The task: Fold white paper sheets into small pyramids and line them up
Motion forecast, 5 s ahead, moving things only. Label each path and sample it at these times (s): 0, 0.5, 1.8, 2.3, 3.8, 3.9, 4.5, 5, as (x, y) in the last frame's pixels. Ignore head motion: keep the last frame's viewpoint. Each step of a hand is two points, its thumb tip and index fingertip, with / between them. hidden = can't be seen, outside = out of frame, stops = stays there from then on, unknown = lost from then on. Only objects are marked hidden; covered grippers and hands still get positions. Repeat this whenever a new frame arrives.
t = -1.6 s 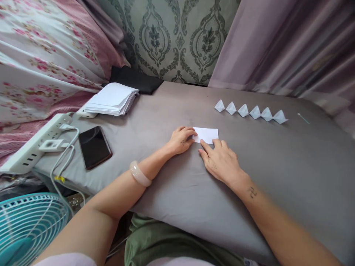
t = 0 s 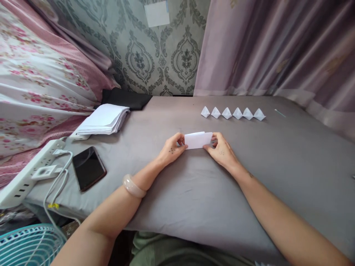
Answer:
folded white paper sheet: (198, 140) (192, 141) (192, 140) (192, 140) (190, 138) stops
left hand: (185, 145)/(185, 143) (188, 154)/(190, 148) (186, 147)/(184, 149) (186, 147)/(184, 147) (180, 151)/(184, 156) (179, 150)/(184, 155) (175, 137)/(175, 131) (183, 152)/(184, 147)
right hand: (206, 145)/(210, 135) (204, 150)/(195, 148) (202, 149)/(206, 153) (202, 149)/(207, 153) (196, 150)/(196, 143) (198, 149)/(196, 143) (203, 147)/(198, 144) (197, 149)/(192, 145)

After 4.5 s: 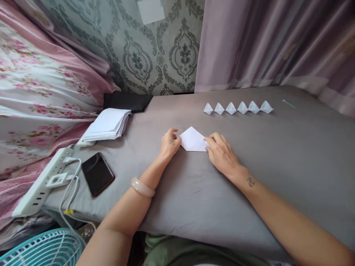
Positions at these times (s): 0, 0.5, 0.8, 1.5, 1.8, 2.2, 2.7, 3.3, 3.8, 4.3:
left hand: (179, 138)/(179, 131) (188, 153)/(189, 147) (188, 158)/(193, 148) (191, 151)/(198, 150) (189, 152)/(193, 154) (192, 149)/(191, 151) (192, 146)/(187, 150) (191, 146)/(187, 150) (189, 146)/(186, 148) (187, 144)/(185, 147)
right hand: (209, 147)/(203, 144) (202, 149)/(197, 145) (202, 149)/(197, 148) (208, 150)/(197, 148) (206, 155)/(195, 152) (211, 155)/(198, 154) (211, 154)/(198, 155) (211, 155)/(196, 155) (209, 153)/(196, 156) (207, 151)/(199, 156)

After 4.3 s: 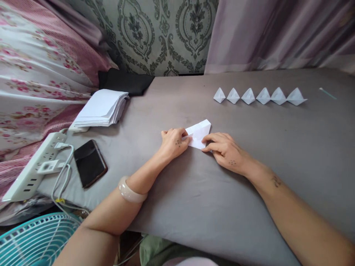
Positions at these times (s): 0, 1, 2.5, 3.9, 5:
left hand: (190, 138)/(188, 141) (189, 137)/(187, 140) (211, 166)/(196, 146) (208, 167)/(193, 146) (193, 146)/(195, 148)
right hand: (213, 148)/(203, 154) (213, 147)/(202, 152) (210, 149)/(196, 148) (213, 149)/(198, 150) (203, 157)/(196, 156)

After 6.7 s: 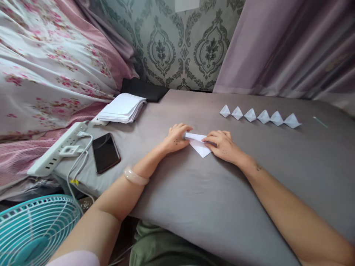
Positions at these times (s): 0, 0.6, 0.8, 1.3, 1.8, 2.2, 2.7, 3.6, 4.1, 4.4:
folded white paper sheet: (200, 144) (204, 144) (203, 145) (204, 144) (203, 145) (203, 144) (204, 144) (206, 144) (209, 143) (212, 139)
left hand: (188, 139)/(193, 132) (192, 140)/(194, 142) (191, 139)/(194, 142) (189, 141)/(192, 145) (199, 145)/(196, 142) (200, 148)/(194, 144) (197, 143)/(189, 147) (194, 132)/(191, 133) (198, 141)/(197, 140) (196, 137)/(194, 137)
right hand: (207, 144)/(201, 143) (217, 143)/(211, 144) (220, 145)/(211, 145) (225, 147)/(213, 147) (210, 147)/(206, 139) (209, 149)/(208, 141) (218, 145)/(219, 149) (219, 141)/(221, 126) (225, 141)/(222, 133) (229, 143)/(226, 142)

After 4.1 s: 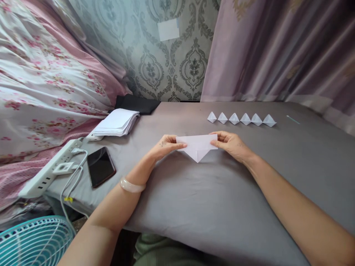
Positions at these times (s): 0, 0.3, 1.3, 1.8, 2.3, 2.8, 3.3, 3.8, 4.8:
left hand: (187, 145)/(187, 144) (185, 141)/(183, 142) (185, 146)/(180, 149) (183, 145)/(178, 151) (183, 146)/(177, 151) (183, 147)/(178, 151) (183, 147)/(178, 151) (182, 147)/(179, 146) (184, 156)/(186, 158)
right hand: (210, 142)/(208, 136) (213, 143)/(212, 144) (213, 146)/(216, 151) (213, 147)/(217, 152) (213, 148)/(216, 152) (213, 148)/(217, 151) (213, 149)/(218, 153) (212, 148)/(218, 151) (189, 156)/(192, 146)

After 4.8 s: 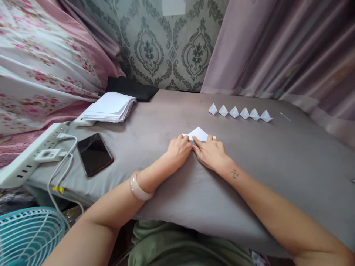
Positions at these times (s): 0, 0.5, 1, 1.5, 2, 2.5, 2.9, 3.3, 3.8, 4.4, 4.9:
folded white paper sheet: (199, 135) (198, 135) (201, 136) (208, 137) (213, 135) (223, 142) (216, 134) (196, 118) (190, 117) (192, 118) (192, 117)
left hand: (187, 146)/(188, 148) (183, 146)/(184, 150) (193, 140)/(187, 138) (211, 142)/(209, 139) (214, 124)/(213, 129) (223, 129)/(222, 129) (215, 120)/(215, 119) (195, 107)/(194, 101) (189, 106)/(188, 103) (192, 109)/(192, 104) (192, 110)/(193, 103)
right hand: (193, 146)/(194, 136) (209, 144)/(209, 144) (227, 141)/(221, 136) (229, 140)/(224, 134) (228, 135)/(226, 130) (222, 139)/(224, 133) (221, 130)/(220, 125) (200, 112)/(196, 101) (195, 110)/(191, 103) (198, 109)/(192, 102) (198, 107)/(192, 102)

